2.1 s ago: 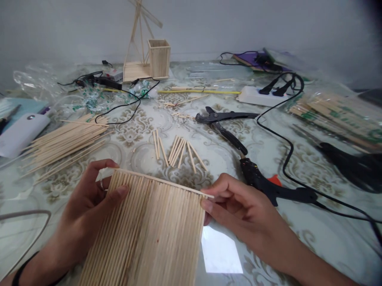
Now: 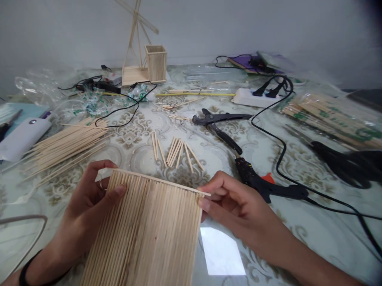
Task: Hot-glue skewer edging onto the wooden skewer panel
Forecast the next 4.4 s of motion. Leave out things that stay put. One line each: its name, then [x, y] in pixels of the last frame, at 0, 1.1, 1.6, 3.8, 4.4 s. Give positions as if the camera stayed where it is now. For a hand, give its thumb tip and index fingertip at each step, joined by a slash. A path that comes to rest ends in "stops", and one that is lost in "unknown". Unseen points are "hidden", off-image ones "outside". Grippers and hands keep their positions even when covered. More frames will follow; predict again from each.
wooden skewer panel with edging: [146, 234] [149, 233] [149, 232] [158, 237] [148, 280]
right hand: [198, 198]/[201, 201] [198, 192]/[207, 202] [200, 193]/[206, 202] [198, 192]/[212, 210] [184, 212]/[201, 223]

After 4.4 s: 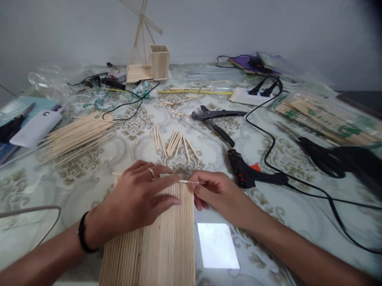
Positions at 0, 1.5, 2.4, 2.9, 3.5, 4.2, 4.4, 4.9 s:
wooden skewer panel with edging: [150, 234] [143, 233] [140, 232] [146, 234] [115, 186] [122, 214] stops
black hot glue gun: [246, 172] [246, 172] [246, 172] [246, 172] [246, 172] [245, 172] [266, 171] [240, 169]
left hand: [178, 197]/[182, 177] [170, 204]/[178, 190] [168, 203]/[174, 186] [164, 193]/[169, 167] [132, 141]/[118, 154] [155, 196]/[159, 182] [166, 219]/[173, 188] [162, 211]/[171, 177]
right hand: [181, 186]/[194, 197] [180, 193]/[190, 208] [181, 188]/[187, 207] [185, 184]/[191, 196] [179, 280]/[178, 246] [258, 180]/[246, 166] [266, 176]/[259, 164] [219, 179]/[219, 175]

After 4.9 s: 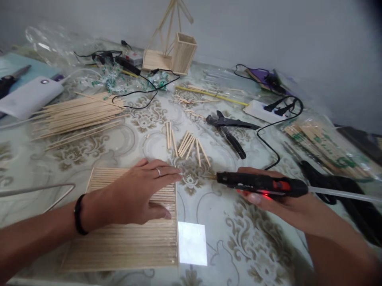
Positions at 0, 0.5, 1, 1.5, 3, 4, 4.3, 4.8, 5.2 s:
black hot glue gun: [263, 184] [227, 212] [228, 222] [226, 221] [225, 216] [223, 207] [224, 207] [224, 205] [223, 203]
left hand: [166, 213]/[181, 179] [169, 211]/[178, 188] [171, 210]/[178, 186] [171, 210]/[179, 184] [172, 210]/[178, 184] [172, 211]/[179, 184] [172, 212]/[179, 183] [172, 212]/[177, 180] [172, 213]/[178, 180]
right hand: [236, 189]/[232, 185] [209, 217]/[212, 218] [212, 223]/[219, 223] [210, 225]/[222, 222] [208, 217]/[220, 219] [204, 205]/[216, 212] [208, 205]/[222, 212] [207, 203]/[217, 212] [209, 201]/[219, 209]

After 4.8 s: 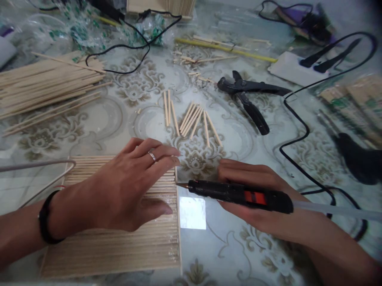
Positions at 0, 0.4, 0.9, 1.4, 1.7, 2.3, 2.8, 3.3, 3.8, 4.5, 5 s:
black hot glue gun: [240, 195] [238, 193] [236, 190] [235, 188] [233, 186] [234, 184] [231, 181] [231, 179] [228, 177] [226, 174] [226, 174]
left hand: [172, 205]/[178, 167] [172, 206]/[179, 167] [171, 205]/[178, 167] [172, 204]/[178, 166] [171, 205]/[178, 166] [171, 204]/[181, 165] [170, 202]/[182, 156] [169, 204]/[184, 153] stops
right hand: [216, 192]/[229, 204] [218, 190]/[233, 201] [211, 188]/[226, 199] [215, 185]/[236, 197] [214, 183]/[228, 196] [211, 183]/[232, 196] [210, 181]/[219, 189] [205, 179]/[216, 187] [209, 177]/[224, 189] [208, 175]/[226, 186] [208, 175]/[221, 185]

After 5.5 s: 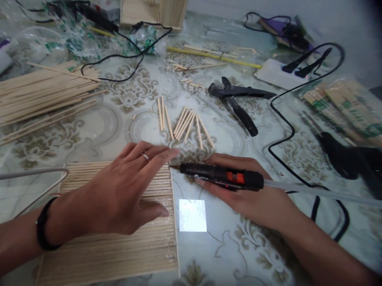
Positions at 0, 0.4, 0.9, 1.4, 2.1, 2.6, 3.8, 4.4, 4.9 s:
black hot glue gun: hidden hidden hidden hidden hidden [232, 205] hidden [325, 175] hidden
left hand: [167, 205]/[177, 153] [163, 204]/[176, 150] [165, 202]/[179, 153] [165, 204]/[178, 154] [166, 207]/[176, 158] [167, 208]/[177, 158] [168, 209]/[183, 163] [160, 194]/[183, 160] [158, 178]/[182, 154]
right hand: [198, 178]/[206, 184] [195, 173]/[207, 182] [201, 182]/[217, 189] [205, 192]/[226, 200] [212, 205]/[233, 214] [215, 206]/[233, 214] [218, 208]/[234, 206] [267, 164]/[261, 153] [187, 270]/[195, 284]

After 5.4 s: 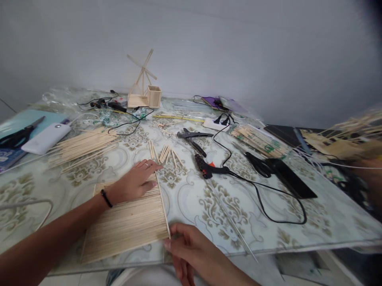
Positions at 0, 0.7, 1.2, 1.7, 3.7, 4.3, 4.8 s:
wooden skewer panel with edging: [127, 214] [164, 197] [170, 169] [173, 165] [177, 160] [188, 153] [188, 156]
left hand: [157, 182]/[165, 169] [146, 159]/[142, 147] [138, 157]/[128, 146] [136, 156]/[131, 150] [130, 176]/[124, 167] [134, 184]/[146, 149] [136, 183]/[148, 155]
right hand: [160, 237]/[166, 244] [197, 173]/[201, 184] [209, 154]/[204, 157] [209, 154]/[207, 156] [212, 164]/[213, 161] [222, 171]/[230, 160] [226, 170]/[231, 161]

